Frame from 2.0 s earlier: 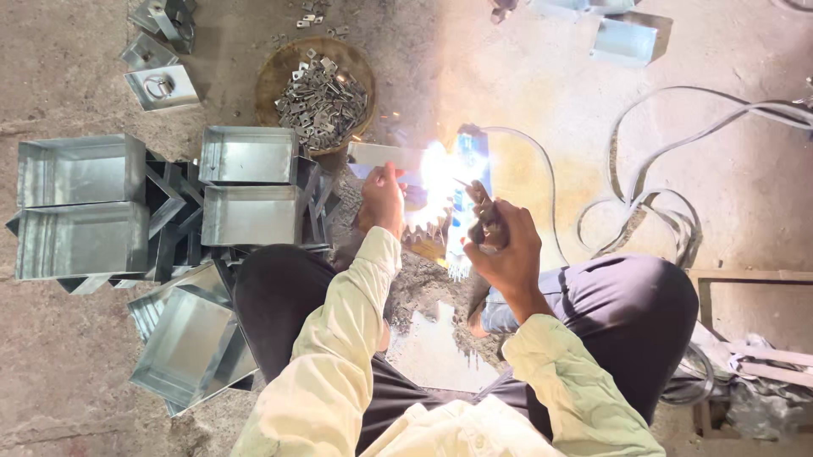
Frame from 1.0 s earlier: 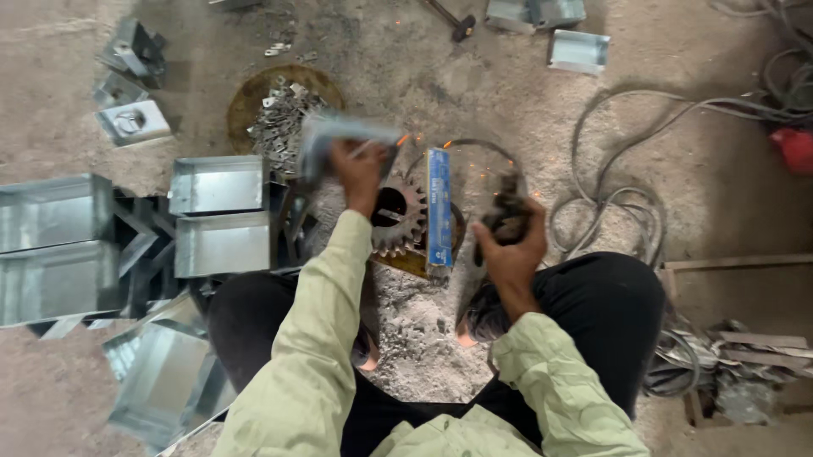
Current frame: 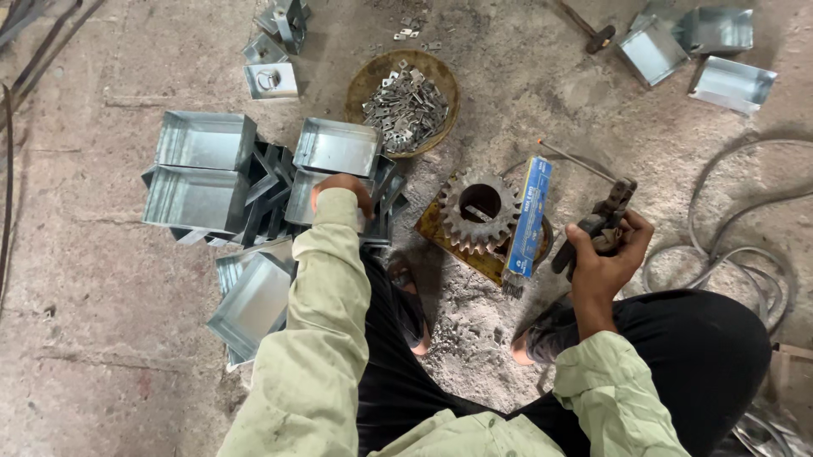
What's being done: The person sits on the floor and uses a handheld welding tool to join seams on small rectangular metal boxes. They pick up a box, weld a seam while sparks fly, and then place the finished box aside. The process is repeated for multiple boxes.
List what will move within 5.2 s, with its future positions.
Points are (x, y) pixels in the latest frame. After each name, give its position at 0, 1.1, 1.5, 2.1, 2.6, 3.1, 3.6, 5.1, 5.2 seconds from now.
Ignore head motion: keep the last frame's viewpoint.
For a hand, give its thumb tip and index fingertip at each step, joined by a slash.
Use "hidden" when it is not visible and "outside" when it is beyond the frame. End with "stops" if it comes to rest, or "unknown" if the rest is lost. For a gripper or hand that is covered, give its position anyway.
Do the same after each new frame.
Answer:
handheld welding electrode holder: (597, 225) (594, 216) (585, 221) (570, 220) (573, 222) (568, 219) (572, 221) (557, 222) (556, 222)
small rectangular metal box: (325, 201) (422, 165) (488, 186) (485, 184) (483, 183) (481, 183) (481, 183) (461, 170) (462, 170)
left hand: (369, 216)/(353, 214) (417, 184)/(409, 146) (481, 200)/(482, 173) (481, 159)/(480, 135) (464, 152)/(469, 124) (464, 145)/(468, 130) (467, 144)/(471, 130) (460, 172)/(462, 178) (460, 173)/(462, 179)
right hand: (571, 226)/(620, 213) (568, 219)/(614, 206) (557, 225)/(605, 211) (541, 233)/(585, 206) (545, 235)/(583, 209) (539, 233)/(582, 206) (545, 233)/(584, 208) (529, 237)/(572, 210) (529, 236)/(572, 208)

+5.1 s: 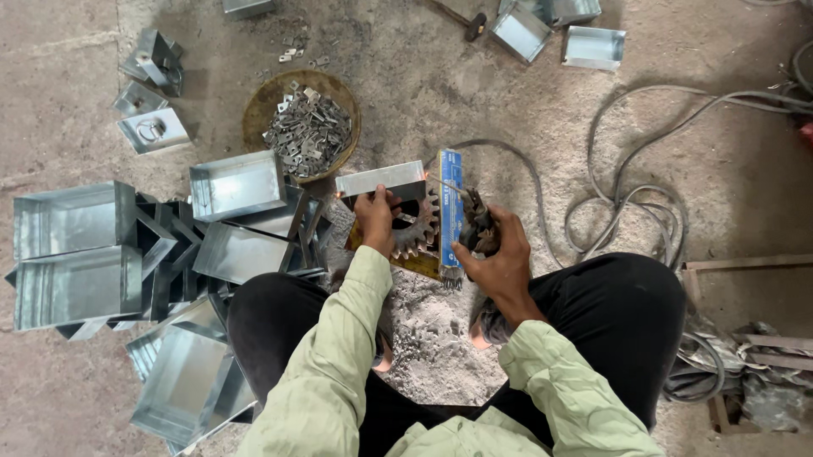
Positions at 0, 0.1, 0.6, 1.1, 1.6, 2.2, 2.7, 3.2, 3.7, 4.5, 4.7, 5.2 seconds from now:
handheld welding electrode holder: (476, 223) (476, 224) (476, 222) (475, 222) (479, 223) (477, 222) (478, 216) (484, 217) (492, 214) (484, 221) stops
small rectangular metal box: (380, 184) (381, 185) (385, 182) (384, 184) (385, 184) (386, 184) (384, 183) (383, 182) (391, 196) (399, 210) stops
left hand: (381, 185)/(385, 190) (380, 187)/(384, 191) (387, 185)/(396, 198) (388, 185)/(397, 201) (389, 188)/(399, 203) (389, 186)/(397, 202) (386, 184)/(396, 199) (386, 185)/(390, 187) (401, 223)/(406, 216) (386, 180)/(390, 167) (374, 176)/(378, 163) (362, 178)/(366, 169)
right hand: (455, 244)/(488, 209) (454, 243)/(487, 207) (454, 243)/(485, 206) (453, 242)/(484, 205) (454, 240)/(485, 205) (455, 242)/(485, 205) (461, 237)/(484, 214) (458, 234)/(492, 200) (464, 232)/(500, 199) (464, 241)/(493, 204) stops

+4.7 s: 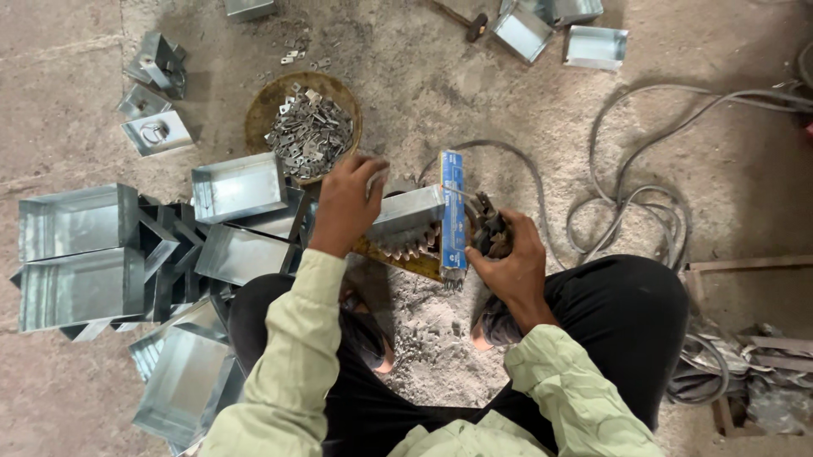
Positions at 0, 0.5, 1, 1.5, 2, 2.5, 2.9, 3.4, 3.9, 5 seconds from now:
handheld welding electrode holder: (488, 227) (486, 228) (484, 226) (491, 226) (501, 223) (499, 221) (509, 227) (510, 229) (499, 224) (493, 228)
small rectangular metal box: (405, 212) (405, 212) (405, 212) (405, 212) (405, 212) (409, 205) (417, 197) (397, 174) (394, 193) (395, 197)
left hand: (380, 181)/(384, 168) (368, 183)/(372, 174) (366, 181)/(370, 174) (371, 179)/(373, 171) (339, 165)/(339, 148) (421, 219)/(408, 175) (419, 209)/(418, 178) (403, 190)/(386, 179) (393, 192)/(389, 192) (405, 201)/(404, 217)
right hand: (469, 248)/(499, 210) (468, 250)/(498, 213) (467, 249)/(494, 212) (470, 244)/(495, 208) (477, 239)/(512, 206) (472, 238)/(508, 205) (481, 238)/(519, 212) (484, 238)/(521, 211) (476, 243)/(513, 210) (479, 248)/(499, 215)

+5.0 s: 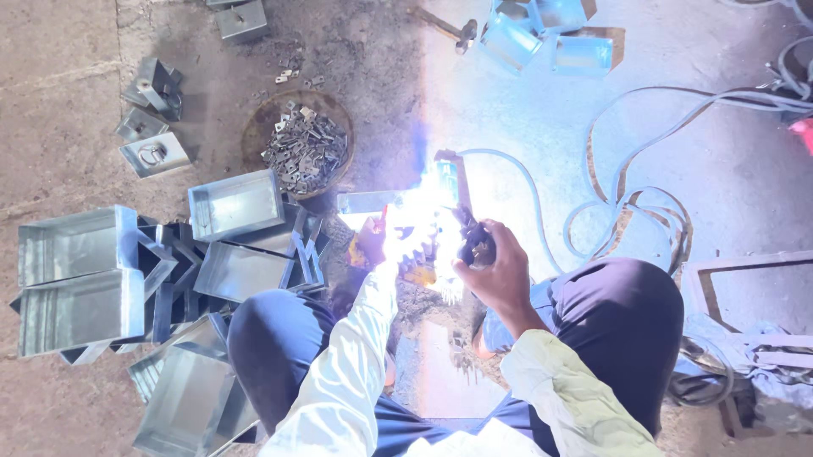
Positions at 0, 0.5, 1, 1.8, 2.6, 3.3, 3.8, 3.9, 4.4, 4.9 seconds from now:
handheld welding electrode holder: (471, 237) (473, 240) (471, 239) (496, 247) (478, 236) (475, 238) (475, 237) stops
right hand: (458, 258)/(477, 224) (455, 260)/(481, 223) (453, 261)/(480, 222) (485, 238)/(506, 226) (461, 261)/(488, 217) (457, 263)/(485, 219) (458, 264)/(483, 219) (459, 265)/(486, 219) (459, 261)/(487, 219) (462, 257)/(485, 216)

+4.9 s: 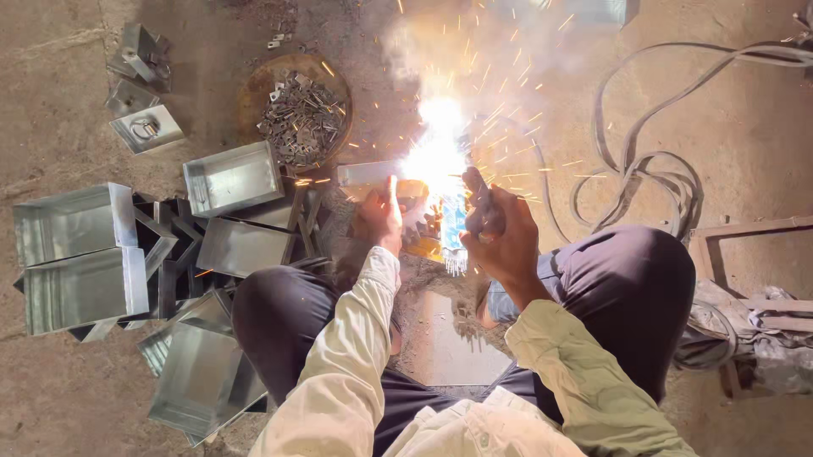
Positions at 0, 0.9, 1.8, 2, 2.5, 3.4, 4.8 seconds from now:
handheld welding electrode holder: (483, 206) (489, 205) (527, 190) (535, 188) (534, 188) (563, 201) (568, 198)
small rectangular metal box: (381, 178) (378, 184) (373, 184) (371, 185) (368, 184) (341, 200) (354, 193)
left hand: (389, 191)/(391, 192) (386, 185)/(390, 199) (381, 184)/(383, 190) (379, 184)/(381, 188) (376, 184)/(374, 186) (348, 187)/(345, 189) (361, 184)/(361, 187)
right hand: (466, 232)/(488, 189) (468, 228)/(500, 188) (499, 194)/(550, 173) (508, 190)/(553, 174) (512, 186)/(545, 175) (567, 185)/(576, 187) (567, 181)/(580, 181)

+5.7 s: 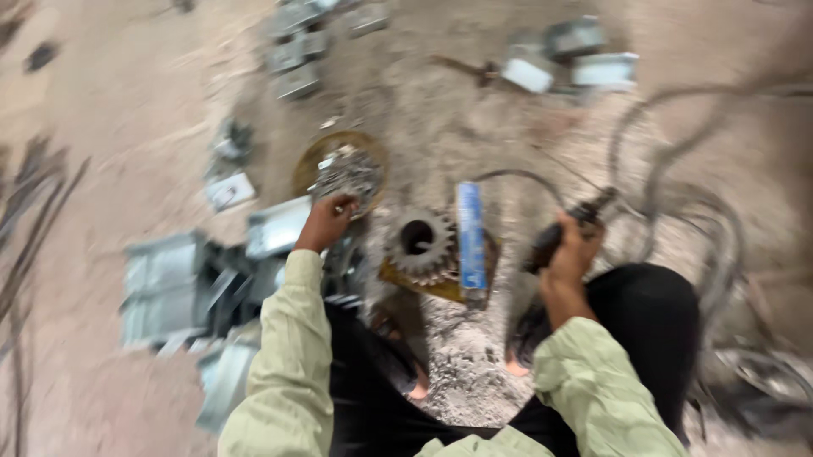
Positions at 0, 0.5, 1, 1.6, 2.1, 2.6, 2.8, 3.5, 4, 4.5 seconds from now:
handheld welding electrode holder: (569, 230) (518, 226) (511, 227) (491, 226) (468, 230) (468, 230) (472, 241) (467, 233) stops
small rectangular metal box: (502, 158) (581, 109) stops
small rectangular metal box: (280, 227) (299, 229) (296, 206) (421, 233) (400, 224) stops
left hand: (355, 205)/(357, 199) (308, 255)/(309, 253) (300, 218)/(285, 206) (422, 238)/(423, 211) (390, 201)/(389, 180) (332, 176)/(330, 168) (333, 176)/(324, 165) (333, 174)/(330, 168) (326, 173)/(321, 163) (323, 174)/(318, 165)
right hand: (564, 214)/(585, 211) (499, 224)/(527, 212) (492, 223)/(520, 213) (467, 235)/(498, 216) (453, 250)/(475, 211) stops

